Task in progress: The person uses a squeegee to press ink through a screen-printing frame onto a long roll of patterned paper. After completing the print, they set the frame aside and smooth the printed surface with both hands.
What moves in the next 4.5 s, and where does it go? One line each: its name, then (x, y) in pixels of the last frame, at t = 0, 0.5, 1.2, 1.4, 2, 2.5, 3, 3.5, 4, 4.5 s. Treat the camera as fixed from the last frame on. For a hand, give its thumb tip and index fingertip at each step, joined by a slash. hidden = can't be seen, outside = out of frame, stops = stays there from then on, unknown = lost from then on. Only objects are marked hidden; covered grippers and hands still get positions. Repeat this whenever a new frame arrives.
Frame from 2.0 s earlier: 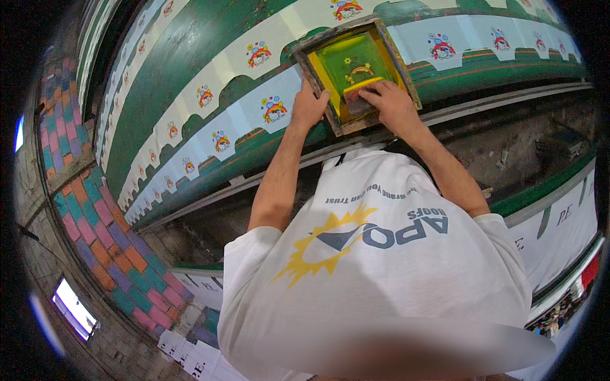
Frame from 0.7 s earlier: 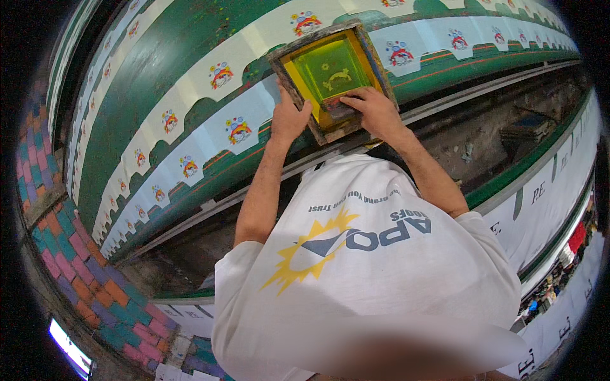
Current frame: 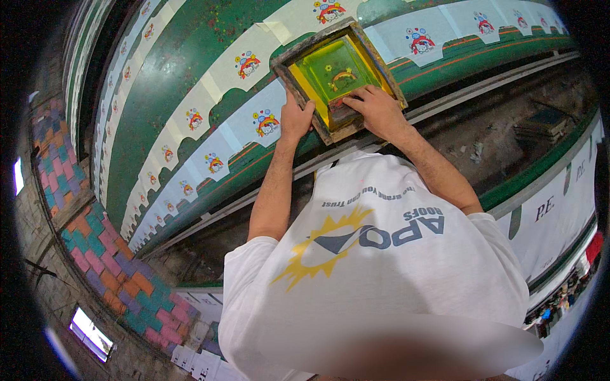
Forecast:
wooden screen-printing frame: (338, 80) (339, 80) (340, 82) (343, 82) (408, 47) (412, 47) (409, 49) (411, 48) (412, 49) (456, 32)
small wooden squeegee: (347, 104) (344, 93) (341, 74) (351, 99) (422, 71) (423, 68) (424, 68) (397, 21) (427, 66) (467, 53)
left hand: (313, 101)/(290, 84) (314, 101)/(288, 82) (320, 100)/(291, 83) (318, 101)/(289, 85) (386, 71)/(349, 49) (383, 66)/(351, 44) (385, 66)/(353, 43) (390, 65)/(355, 45) (393, 65)/(353, 43) (440, 47)/(401, 18)
right hand: (367, 112)/(346, 98) (364, 99)/(342, 88) (360, 74)/(339, 66) (374, 105)/(350, 94) (441, 83)/(424, 65) (440, 80)/(422, 63) (443, 77)/(424, 65) (410, 23)/(395, 14) (447, 74)/(426, 60) (484, 67)/(470, 48)

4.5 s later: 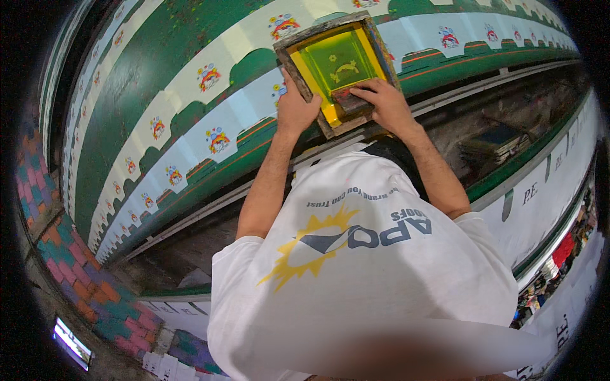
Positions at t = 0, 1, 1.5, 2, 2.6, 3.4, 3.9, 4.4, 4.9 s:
wooden screen-printing frame: (338, 72) (368, 62) (372, 62) (372, 64) (406, 49) (431, 44) (432, 44) stops
small wooden squeegee: (351, 95) (386, 85) (365, 42) (379, 63) (419, 72) (449, 60) (439, 40) (430, 25) (451, 62)
left hand: (318, 94)/(277, 69) (343, 81)/(316, 56) (350, 78)/(314, 56) (352, 79)/(316, 58) (385, 69)/(347, 39) (415, 56)/(385, 31) (418, 55)/(387, 29) stops
right hand: (374, 106)/(353, 89) (402, 91)/(384, 77) (381, 45)/(363, 32) (400, 68)/(378, 55) (434, 82)/(421, 66) (460, 71)/(449, 56) (449, 47)/(438, 33) (441, 29)/(426, 18) (464, 71)/(450, 57)

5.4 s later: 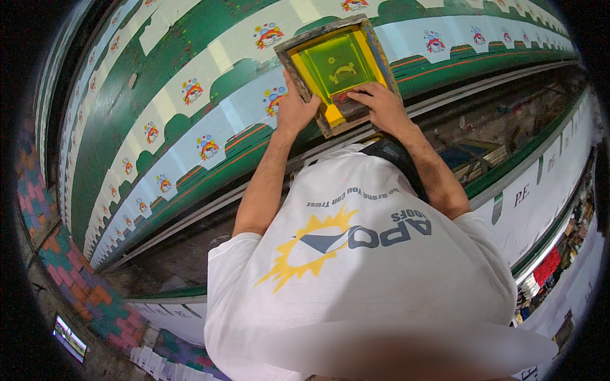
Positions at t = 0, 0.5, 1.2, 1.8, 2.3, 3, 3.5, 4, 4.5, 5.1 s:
wooden screen-printing frame: (338, 74) (355, 68) (355, 68) (360, 68) (377, 60) (417, 49) (415, 49) (419, 48) (421, 49) (438, 43)
small wooden squeegee: (350, 100) (367, 89) (354, 53) (370, 75) (390, 82) (433, 67) (436, 71) (418, 33) (426, 45) (449, 63)
left hand: (316, 97)/(278, 73) (330, 86)/(299, 61) (335, 84)/(300, 61) (339, 84)/(304, 63) (355, 81)/(316, 55) (398, 62)/(372, 34) (398, 61)/(371, 34) (401, 60)/(372, 35) (407, 60)/(373, 37) (420, 57)/(388, 29)
right hand: (371, 105)/(350, 94) (383, 98)/(367, 84) (368, 52)/(351, 43) (390, 79)/(368, 69) (410, 89)/(391, 76) (444, 78)/(433, 62) (447, 80)/(436, 65) (430, 35)/(416, 25) (440, 49)/(424, 38) (463, 72)/(450, 58)

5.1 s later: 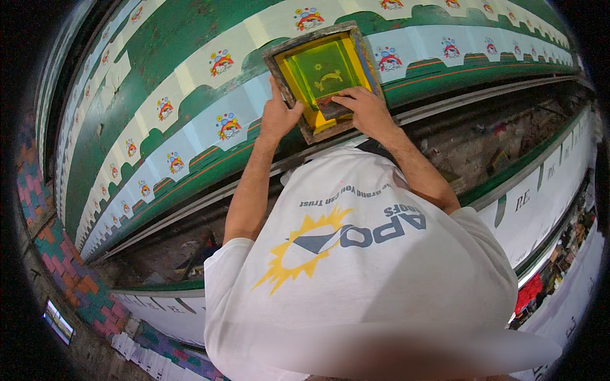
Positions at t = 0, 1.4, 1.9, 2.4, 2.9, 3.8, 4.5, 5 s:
wooden screen-printing frame: (324, 81) (375, 64) (379, 65) (382, 63) (437, 52) (432, 53) (438, 53) (440, 53)
small wooden squeegee: (335, 105) (379, 55) (379, 51) (393, 86) (447, 73) (450, 74) (430, 28) (450, 70)
left hand: (301, 103)/(266, 78) (356, 79)/(323, 54) (361, 79)/(326, 55) (359, 79)/(325, 52) (417, 65)/(388, 37) stops
right hand: (357, 111)/(336, 98) (393, 61)/(378, 48) (392, 55)/(376, 44) (409, 94)/(394, 79) (459, 83)/(447, 69) (461, 82)/(450, 70) (441, 32)/(429, 22) (462, 79)/(449, 66)

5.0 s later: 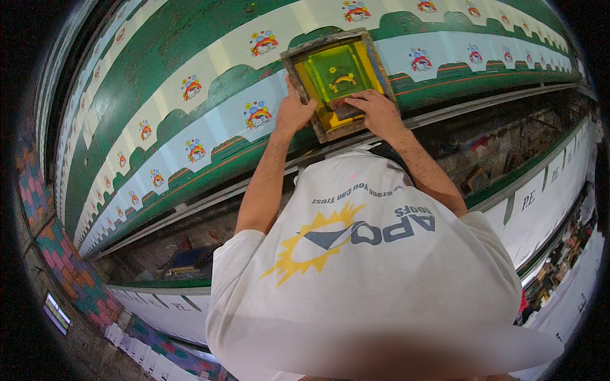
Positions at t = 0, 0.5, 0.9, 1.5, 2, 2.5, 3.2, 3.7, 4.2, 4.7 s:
wooden screen-printing frame: (338, 84) (398, 65) (409, 65) (407, 66) (409, 65) (413, 64) (465, 57) (455, 56) (457, 56) (462, 57)
small wooden squeegee: (349, 105) (408, 88) (417, 85) (415, 71) (402, 41) (421, 86) (474, 76) (475, 80) (458, 44) (460, 47)
left hand: (314, 101)/(281, 78) (372, 82)/(340, 52) (381, 77)/(355, 48) (387, 76)/(358, 48) (391, 76)/(360, 48) (390, 76)/(358, 47) (445, 64)/(422, 36) (444, 63)/(423, 37) (445, 64)/(423, 35) (449, 64)/(424, 36)
right hand: (368, 112)/(348, 99) (422, 99)/(410, 83) (428, 96)/(419, 80) (428, 78)/(416, 65) (416, 45)/(402, 35) (438, 95)/(423, 81) (483, 86)/(475, 73) (482, 89)/(475, 76) (465, 48)/(457, 37) (469, 51)/(458, 41)

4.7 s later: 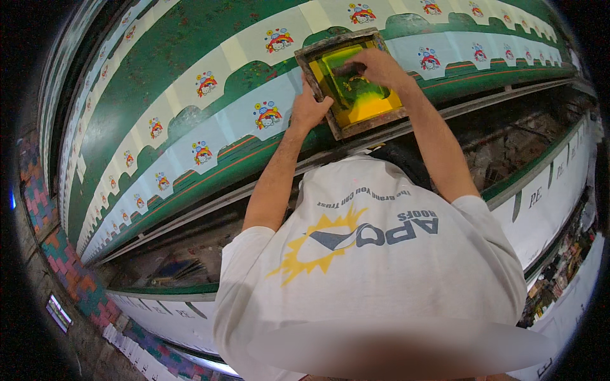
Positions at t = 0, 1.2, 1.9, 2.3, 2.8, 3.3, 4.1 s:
wooden screen-printing frame: (352, 83) (415, 63) (413, 64) (418, 64) (416, 64) (446, 58) (460, 55)
small wooden squeegee: (351, 70) (430, 86) (422, 65) (412, 37) (429, 75) (456, 78) (477, 74)
left hand: (329, 98)/(298, 73) (399, 75)/(368, 57) (397, 75)/(370, 53) (401, 75)/(371, 52) (399, 76)/(369, 50) (428, 69)/(398, 43) (448, 61)/(431, 40)
right hand: (365, 71)/(348, 63) (443, 96)/(431, 82) (432, 71)/(421, 58) (425, 42)/(413, 31) (442, 83)/(427, 69) (469, 88)/(458, 74) (484, 84)/(478, 72)

